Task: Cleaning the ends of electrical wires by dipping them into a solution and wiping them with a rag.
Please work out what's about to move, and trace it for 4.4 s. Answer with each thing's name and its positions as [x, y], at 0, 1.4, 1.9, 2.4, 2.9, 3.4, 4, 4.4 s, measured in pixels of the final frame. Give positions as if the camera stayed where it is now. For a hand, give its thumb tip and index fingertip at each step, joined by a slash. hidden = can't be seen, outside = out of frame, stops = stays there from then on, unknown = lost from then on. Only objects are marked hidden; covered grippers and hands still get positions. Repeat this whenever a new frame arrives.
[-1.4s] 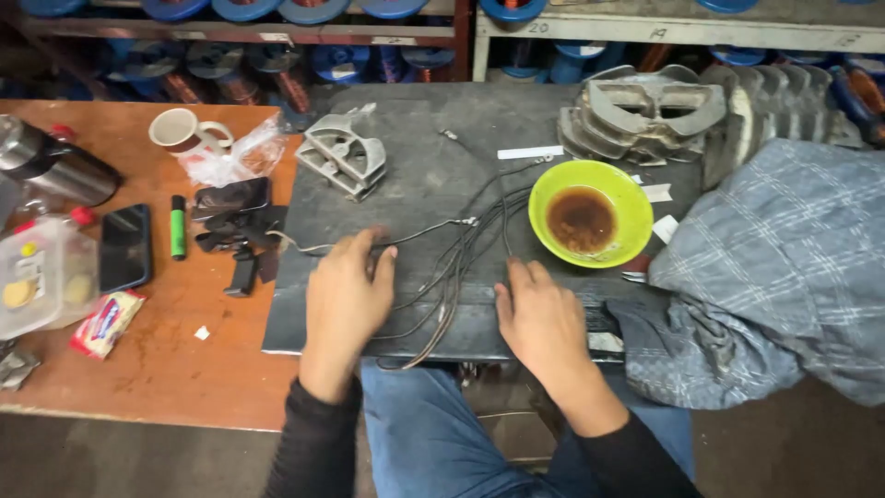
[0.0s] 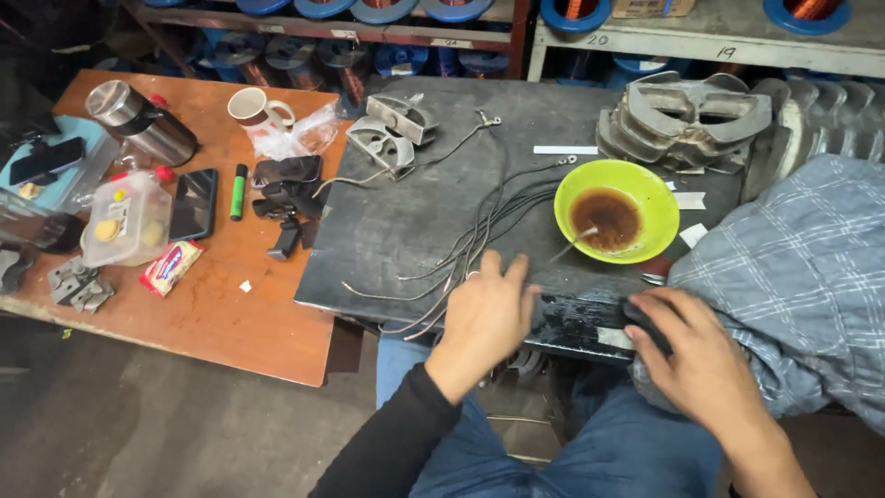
gray plaid cloth rag: [788, 284] [837, 275] [843, 273] [846, 279] [844, 278] [830, 281] [790, 274] [803, 278]
dark wire with ring terminal: [498, 293] [470, 295] [477, 299] [474, 300] [474, 305] [480, 314] stops
left hand: [534, 289]/[524, 257] [511, 270]/[522, 267] [524, 275]/[526, 271] [522, 277]/[527, 274] [526, 286]/[530, 282] [544, 312]/[548, 304] [543, 316]/[542, 316] [544, 315]/[545, 314]
right hand: [631, 331]/[633, 299] [618, 232]/[608, 223] [624, 224]/[617, 213] [625, 197]/[610, 194] [622, 213]/[608, 210] [567, 314]/[564, 304] [565, 316]/[566, 320] [573, 318]/[571, 319]

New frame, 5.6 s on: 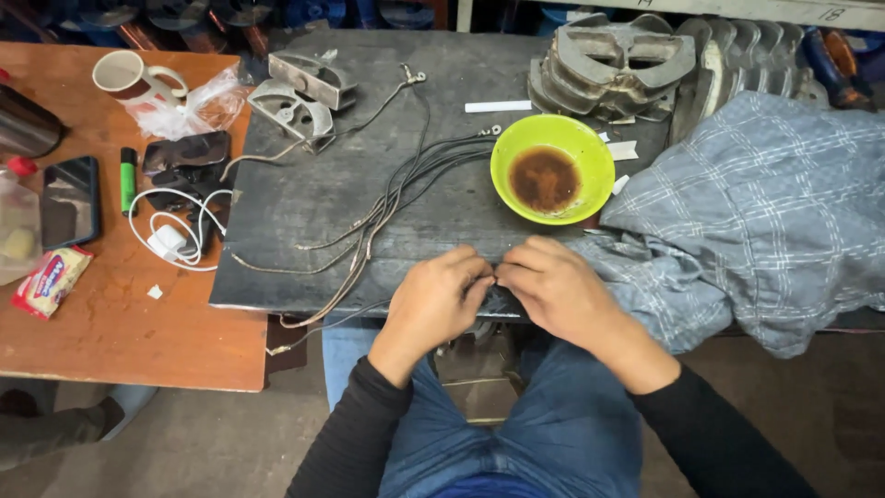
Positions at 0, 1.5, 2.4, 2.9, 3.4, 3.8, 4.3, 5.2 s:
gray plaid cloth rag: [754, 221] [750, 220] [756, 225] [750, 227] [765, 222] [743, 219] [752, 217] [772, 222]
dark wire with ring terminal: [426, 290] [427, 289] [429, 289] [432, 279] [485, 279] [470, 284] stops
left hand: [486, 282]/[487, 279] [488, 285]/[489, 280] [488, 282]/[489, 278] [462, 278]/[457, 272] [516, 275]/[511, 279] [503, 279]/[503, 282] stops
right hand: [502, 282]/[500, 280] [536, 271]/[533, 268] [542, 273]/[536, 273] [555, 267]/[548, 268] [546, 272]/[543, 269] [552, 273]/[549, 276] [538, 281]/[532, 284] [566, 294]/[565, 294]

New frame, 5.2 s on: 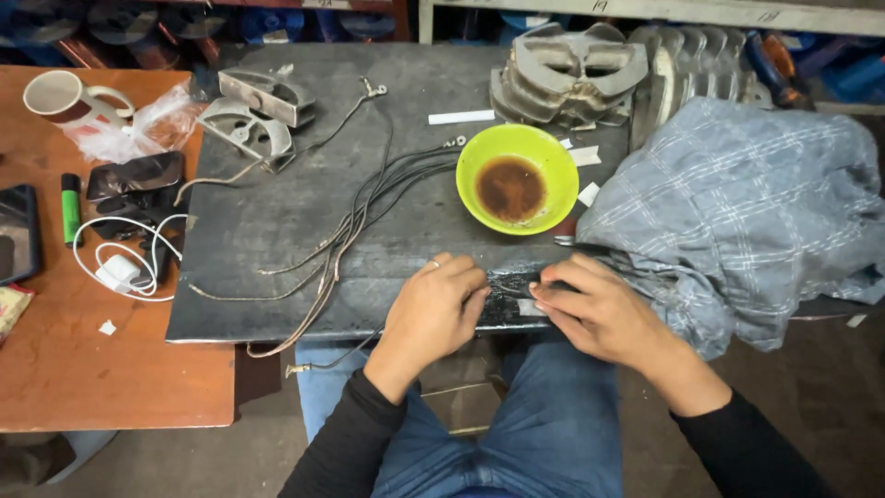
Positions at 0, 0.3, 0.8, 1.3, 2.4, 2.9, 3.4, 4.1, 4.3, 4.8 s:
gray plaid cloth rag: [730, 224] [730, 224] [722, 223] [728, 228] [738, 223] [733, 227] [727, 224] [716, 221] [707, 222] [706, 223]
left hand: [482, 294]/[478, 299] [483, 294]/[480, 297] [483, 293]/[480, 295] [483, 293]/[481, 294] [481, 292]/[479, 292] [479, 290]/[475, 290] [478, 281]/[476, 279] stops
right hand: [539, 304]/[538, 304] [509, 309]/[510, 302] [512, 312]/[506, 301] [515, 308]/[507, 299] [579, 283]/[576, 286] [534, 293]/[531, 297] [520, 325]/[517, 303] [535, 331]/[528, 306] [506, 334]/[496, 299] [506, 329]/[499, 300]

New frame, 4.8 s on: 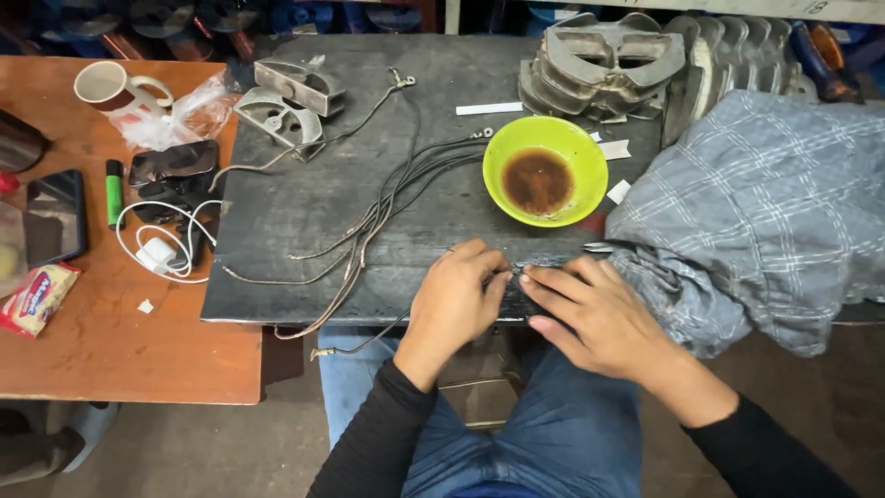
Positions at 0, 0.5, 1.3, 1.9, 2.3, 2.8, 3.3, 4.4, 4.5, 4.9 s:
gray plaid cloth rag: [747, 219] [767, 223] [752, 220] [770, 221] [763, 220] [756, 222] [746, 221] [770, 219] [763, 220] [733, 227]
dark wire with ring terminal: [462, 285] [467, 285] [468, 288] [486, 292] [484, 294] [469, 287] [471, 281] [480, 285] [470, 285] [459, 284]
left hand: [507, 279]/[505, 276] [508, 277]/[508, 275] [514, 282]/[509, 275] [549, 301]/[554, 263] [546, 301]/[557, 259] [497, 293]/[493, 274] [489, 272]/[492, 280] [507, 285]/[504, 272] [489, 286]/[488, 277] [482, 281]/[491, 284]
right hand: [530, 322]/[524, 293] [543, 288]/[539, 284] [541, 269]/[538, 265] [527, 242]/[513, 231] [524, 244]/[511, 239] [553, 294]/[552, 278] [530, 275]/[527, 271] [531, 277]/[525, 273] [535, 270]/[527, 266] [541, 276]/[525, 272]

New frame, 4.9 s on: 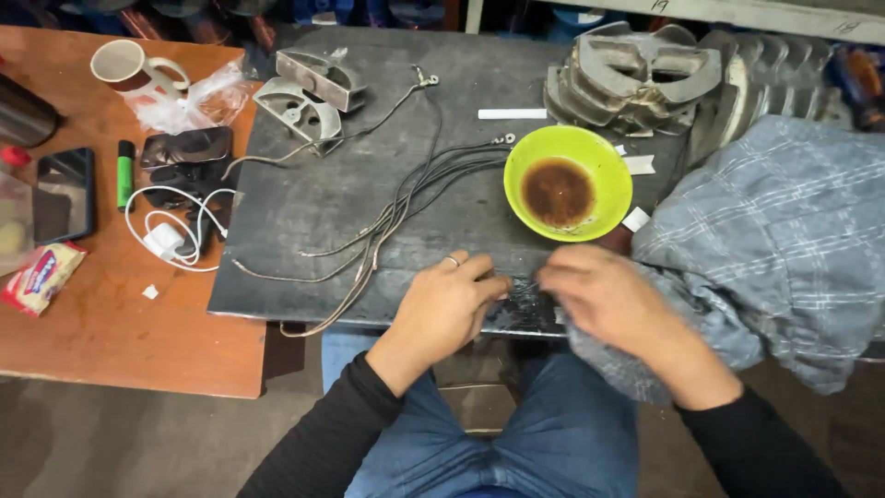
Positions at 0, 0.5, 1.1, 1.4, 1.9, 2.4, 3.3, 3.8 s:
left hand: [494, 292]/[503, 295] [496, 290]/[501, 288] [498, 287]/[501, 288] [500, 287]/[500, 288] [478, 294]/[479, 292] [483, 291]/[484, 291] stops
right hand: [554, 290]/[538, 286] [561, 288]/[555, 286] [531, 301]/[523, 297] [554, 311]/[549, 303] [547, 287]/[550, 291] [531, 287]/[523, 284] [553, 287]/[541, 277] [545, 288]/[533, 276]

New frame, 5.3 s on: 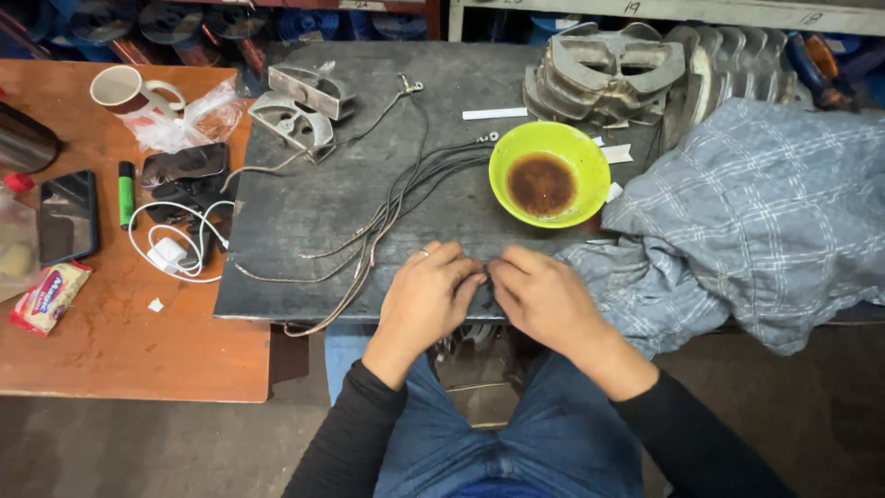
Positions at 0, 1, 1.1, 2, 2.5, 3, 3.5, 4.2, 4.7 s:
gray plaid cloth rag: [740, 224] [735, 226] [737, 226] [761, 231] [801, 230] [862, 262] [862, 262] [772, 233] [757, 229]
dark wire with ring terminal: [454, 281] [443, 288] [446, 287] [462, 274] [460, 256] [494, 183] [506, 143] [468, 274] [468, 261]
left hand: [477, 280]/[478, 275] [466, 283]/[467, 281] [466, 285]/[466, 281] [488, 284]/[485, 265] [459, 263]/[466, 254] [507, 218]/[510, 193] [495, 170]/[508, 141] [439, 302]/[444, 294] [459, 291]/[458, 264]
right hand: [495, 282]/[499, 283] [504, 285]/[496, 278] [523, 266]/[517, 252] [507, 287]/[499, 282] [575, 260]/[567, 246] [701, 179]/[703, 177] [725, 208]/[733, 190] [652, 278]/[662, 263] [510, 274]/[498, 258]

